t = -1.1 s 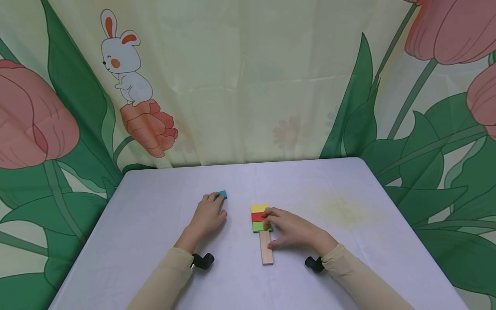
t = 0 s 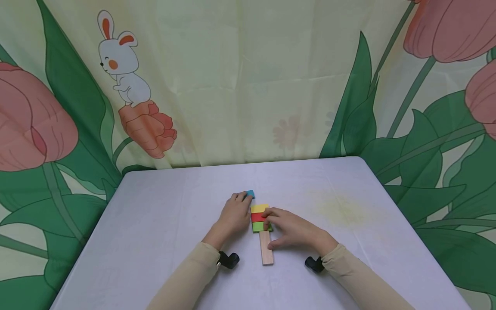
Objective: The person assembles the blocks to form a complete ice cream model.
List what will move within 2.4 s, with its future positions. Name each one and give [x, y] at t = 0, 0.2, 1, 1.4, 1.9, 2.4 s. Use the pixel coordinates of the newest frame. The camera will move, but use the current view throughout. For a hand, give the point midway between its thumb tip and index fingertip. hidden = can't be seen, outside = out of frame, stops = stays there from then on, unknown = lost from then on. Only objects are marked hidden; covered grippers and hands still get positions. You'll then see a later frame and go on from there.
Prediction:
blue rectangular block: [249, 195] [251, 195] [262, 198] stops
left hand: [252, 202] [256, 203] [264, 206] [252, 198] stops
right hand: [268, 241] [268, 241] [269, 241] [270, 208] [276, 199] [275, 201]

